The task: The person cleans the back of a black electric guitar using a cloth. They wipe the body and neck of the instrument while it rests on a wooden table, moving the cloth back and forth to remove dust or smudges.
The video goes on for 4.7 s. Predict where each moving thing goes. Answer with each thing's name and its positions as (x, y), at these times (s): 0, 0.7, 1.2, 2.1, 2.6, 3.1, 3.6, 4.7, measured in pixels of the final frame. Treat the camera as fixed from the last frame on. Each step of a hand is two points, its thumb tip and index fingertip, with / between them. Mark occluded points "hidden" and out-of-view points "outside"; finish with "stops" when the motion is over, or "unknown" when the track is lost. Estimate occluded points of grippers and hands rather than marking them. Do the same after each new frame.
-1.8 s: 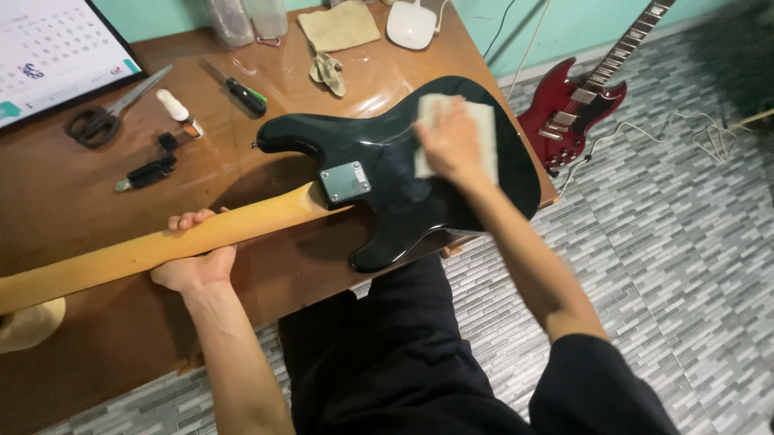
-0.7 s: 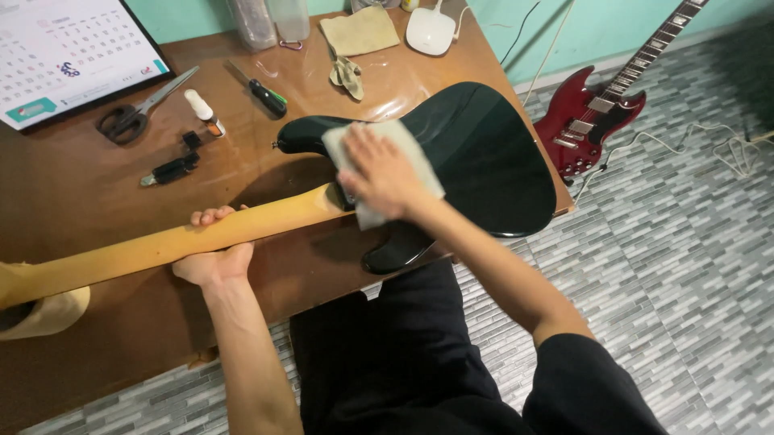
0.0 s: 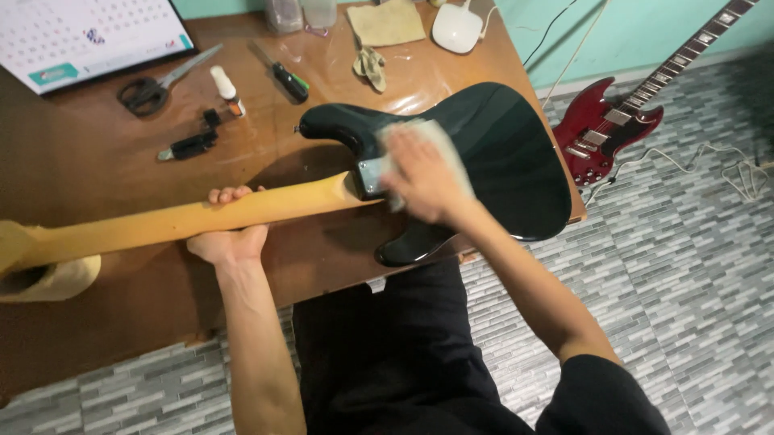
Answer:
pale cleaning cloth: (423, 163) (429, 158) (337, 147) (386, 135) (354, 143) (432, 164) (433, 160) (434, 131)
right hand: (376, 179)/(382, 141) (391, 155)/(391, 126) (330, 156)/(307, 137) (372, 132)/(369, 106) (330, 145)/(327, 104) (415, 162)/(394, 144) (424, 148)/(400, 146) (398, 127)/(398, 116)

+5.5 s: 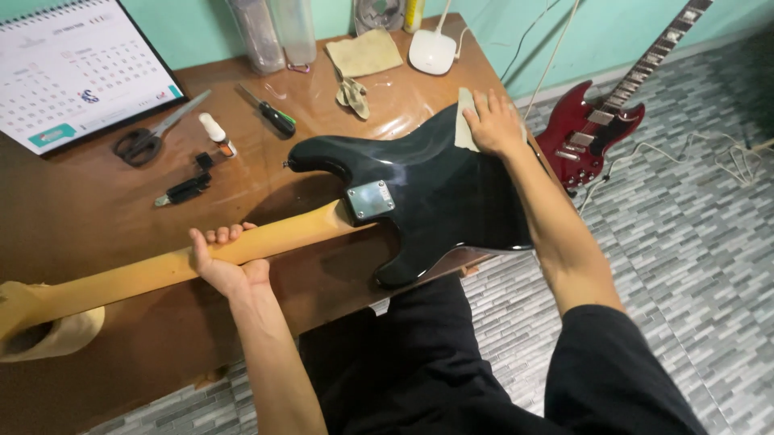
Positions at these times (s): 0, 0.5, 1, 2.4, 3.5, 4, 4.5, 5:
pale cleaning cloth: (484, 121) (469, 212) (424, 241) (400, 180) (456, 179) (434, 166) (419, 154) (376, 173)
left hand: (185, 232)/(211, 241) (197, 230)/(209, 247) stops
right hand: (461, 114)/(469, 96) (447, 221)/(445, 188) (403, 251)/(405, 207) (369, 192)/(376, 158) (423, 180)/(422, 153) (405, 177)/(406, 149) (382, 158)/(385, 137) (357, 131)/(362, 106)

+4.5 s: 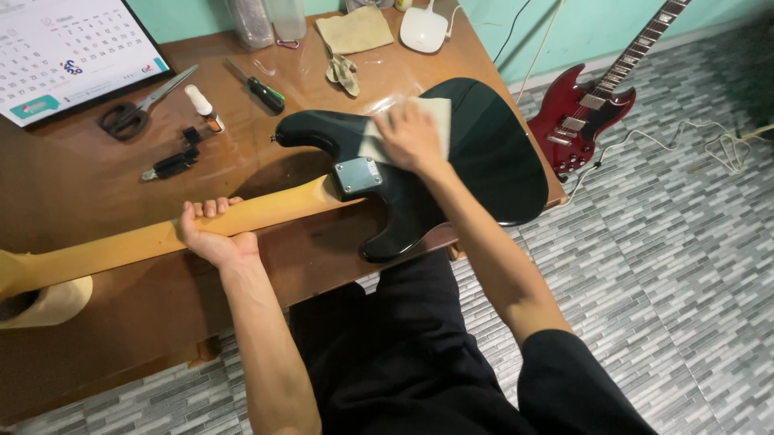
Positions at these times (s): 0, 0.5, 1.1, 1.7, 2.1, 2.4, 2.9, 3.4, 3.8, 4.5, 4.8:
pale cleaning cloth: (409, 132) (365, 149) (372, 143) (478, 165) (398, 180) (415, 160) (384, 161) (406, 136) (448, 162) (466, 198) (521, 191)
right hand: (372, 135)/(375, 115) (346, 106)/(351, 82) (347, 109)/(360, 78) (464, 136)/(483, 114) (385, 142)/(395, 110) (400, 130)/(407, 108) (376, 133)/(382, 101) (387, 107)/(403, 80) (420, 144)/(429, 111) (439, 195)/(462, 156) (530, 180)/(524, 153)

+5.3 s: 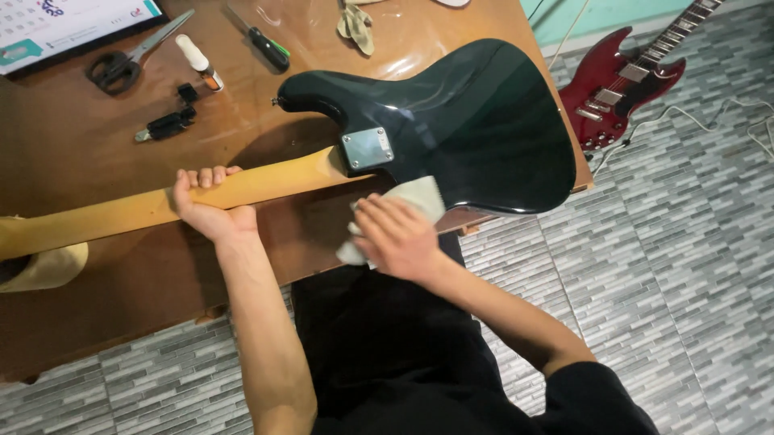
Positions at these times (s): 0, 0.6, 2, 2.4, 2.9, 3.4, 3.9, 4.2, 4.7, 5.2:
pale cleaning cloth: (393, 217) (385, 211) (403, 217) (405, 208) (392, 203) (382, 218) (479, 176) (390, 223) (389, 228) (416, 214)
right hand: (364, 239)/(356, 210) (348, 226)/(360, 227) (368, 264)/(375, 205) (373, 237)/(370, 202) (362, 245)/(355, 224) (353, 230)/(359, 222) (453, 170)/(471, 148) (363, 238)/(367, 195) (374, 258)/(375, 212) (405, 234)/(407, 189)

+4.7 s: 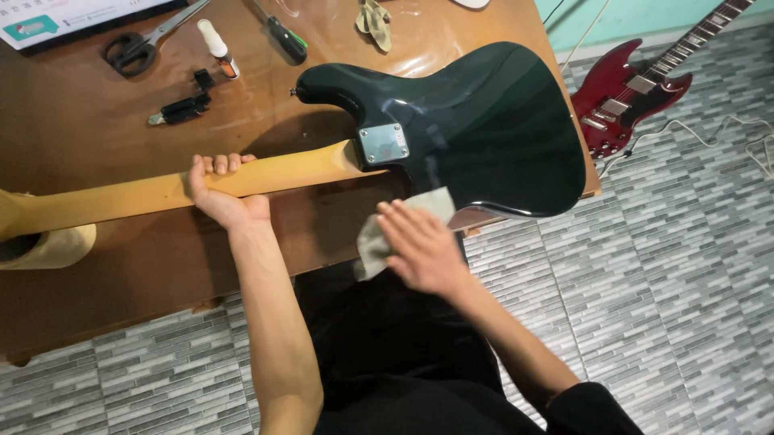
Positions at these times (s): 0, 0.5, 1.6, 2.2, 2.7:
pale cleaning cloth: (403, 230) (431, 216) (391, 223) (545, 196) (438, 199)
right hand: (387, 259)/(389, 212) (419, 236)/(423, 191) (365, 233)/(357, 212) (555, 191)/(565, 175) (415, 196)/(437, 158)

